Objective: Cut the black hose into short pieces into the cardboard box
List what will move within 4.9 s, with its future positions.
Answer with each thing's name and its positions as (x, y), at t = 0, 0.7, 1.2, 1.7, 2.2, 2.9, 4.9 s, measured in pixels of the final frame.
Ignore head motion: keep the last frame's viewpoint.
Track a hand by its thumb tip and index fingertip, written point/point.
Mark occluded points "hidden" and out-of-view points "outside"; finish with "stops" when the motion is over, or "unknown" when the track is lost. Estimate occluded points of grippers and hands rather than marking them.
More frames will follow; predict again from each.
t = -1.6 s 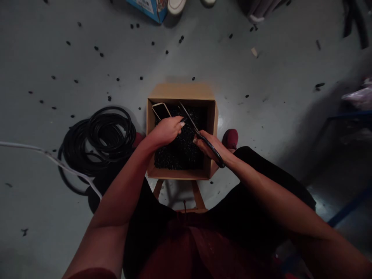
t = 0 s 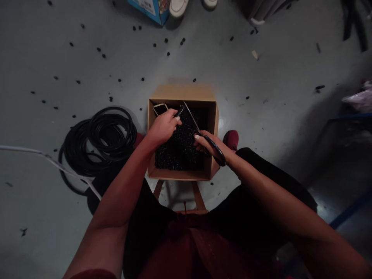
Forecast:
large black-handled scissors: (201, 134) (199, 132) (200, 133) (198, 138) (196, 143) (200, 136) (190, 112)
black corrugated hose: (179, 112) (181, 118) (185, 119) (183, 122) (179, 127) (179, 117) (178, 111)
left hand: (178, 119)/(181, 117) (181, 121)/(182, 127) (183, 123)/(186, 128) (182, 127)/(181, 135) (178, 133)/(177, 137) (180, 123)/(181, 126) (194, 114)/(192, 119)

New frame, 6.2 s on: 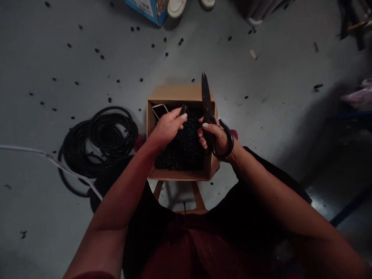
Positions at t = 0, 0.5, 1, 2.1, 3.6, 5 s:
large black-handled scissors: (209, 118) (202, 124) (205, 124) (213, 122) (200, 133) (200, 136)
black corrugated hose: (183, 111) (180, 110) (183, 109) (184, 115) (178, 112) (185, 121)
left hand: (186, 115)/(190, 118) (183, 115)/(189, 117) (184, 115)/(187, 111) (195, 123)/(194, 116) (178, 118)/(185, 111) (183, 126)/(188, 129)
right hand: (201, 123)/(201, 122) (197, 129)/(195, 131) (210, 117)/(195, 131) (219, 116)/(192, 132) (191, 143)/(193, 130) (191, 141)/(191, 134)

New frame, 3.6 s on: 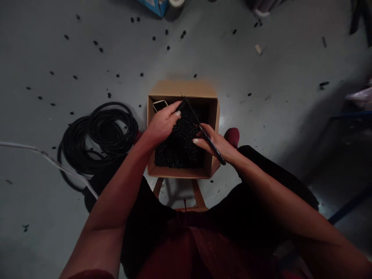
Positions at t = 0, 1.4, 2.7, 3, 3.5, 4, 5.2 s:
large black-handled scissors: (202, 130) (202, 133) (194, 144) (201, 136) (202, 130) (201, 124) (201, 126)
black corrugated hose: (180, 108) (187, 118) (177, 128) (184, 120) (183, 104) (185, 103) (186, 110)
left hand: (180, 114)/(187, 107) (185, 123)/(190, 126) (178, 134)/(177, 138) (182, 124)/(187, 125) (182, 112)/(189, 103) (183, 112)/(191, 103) (182, 115)/(190, 109)
right hand: (192, 141)/(195, 127) (193, 138)/(193, 131) (190, 150)/(193, 152) (194, 141)/(196, 143) (199, 126)/(192, 133) (192, 131)/(194, 124) (192, 134)/(192, 125)

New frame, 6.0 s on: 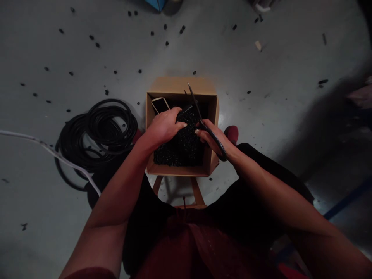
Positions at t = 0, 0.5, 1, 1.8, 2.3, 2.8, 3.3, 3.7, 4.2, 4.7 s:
large black-handled scissors: (202, 123) (201, 127) (194, 140) (209, 123) (218, 104) (213, 107) (207, 111) (197, 126) (192, 189) (189, 220)
black corrugated hose: (183, 112) (181, 114) (175, 125) (183, 98) (200, 119) (159, 80) (183, 129) (167, 118) (162, 177) (169, 207)
left hand: (184, 123)/(184, 113) (180, 120)/(177, 122) (176, 132)/(174, 134) (180, 112)/(187, 99) (196, 128)/(201, 114) (107, 93)/(103, 75) (175, 138)/(176, 129) (162, 125)/(168, 121) (153, 189)/(160, 174) (166, 216)/(172, 199)
right hand: (196, 131)/(196, 128) (196, 135)/(196, 133) (188, 149)/(192, 147) (198, 121)/(200, 124) (205, 110)/(209, 104) unknown

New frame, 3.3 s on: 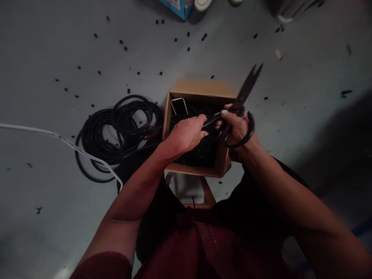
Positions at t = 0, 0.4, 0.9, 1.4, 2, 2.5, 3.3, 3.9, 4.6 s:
large black-handled scissors: (237, 108) (225, 121) (213, 182) (211, 212) (212, 205) (211, 193) (213, 201) (210, 206) (210, 207)
black corrugated hose: (210, 123) (199, 111) (192, 165) (194, 195) (201, 194) (202, 186) (200, 198) (199, 195) (198, 192)
left hand: (202, 132)/(202, 124) (195, 116)/(198, 114) (185, 174)/(189, 163) (192, 203)/(196, 188) (199, 202)/(202, 188) (202, 193)/(202, 183) (196, 206)/(200, 190) (198, 203)/(200, 189) (197, 200)/(198, 187)
right hand: (221, 111)/(227, 107) (216, 123)/(217, 127) (205, 191)/(205, 172) (202, 227)/(202, 200) (202, 214)/(203, 196) (205, 200)/(205, 196) (205, 213)/(205, 194) (202, 221)/(202, 198) (205, 221)/(199, 203)

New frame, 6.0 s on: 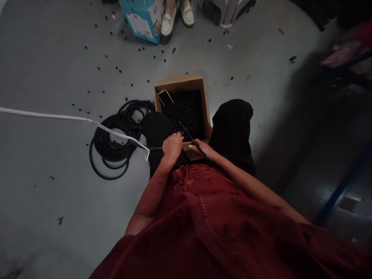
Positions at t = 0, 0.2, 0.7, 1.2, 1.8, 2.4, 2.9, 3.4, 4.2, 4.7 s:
large black-handled scissors: (193, 141) (193, 141) (192, 141) (193, 141) (193, 143) (193, 143) (197, 135) (197, 129) (194, 137) (190, 137)
black corrugated hose: (182, 135) (182, 135) (181, 135) (181, 135) (180, 136) (180, 134) (182, 135) (186, 139) (179, 121) (181, 127)
left hand: (182, 138)/(180, 137) (182, 138)/(180, 138) (182, 138)/(179, 139) (182, 138)/(180, 138) (181, 139)/(179, 140) (181, 137)/(178, 138) (180, 138)/(182, 134) (184, 145)/(183, 133) (173, 126)/(176, 124) (178, 130)/(180, 127)
right hand: (188, 147)/(191, 146) (190, 147)/(192, 147) (191, 147)/(193, 149) (189, 147)/(193, 149) (192, 149)/(192, 150) (192, 148)/(193, 149) (191, 141)/(193, 141) (190, 136)/(193, 131) (187, 145)/(189, 137) (185, 142)/(185, 139)

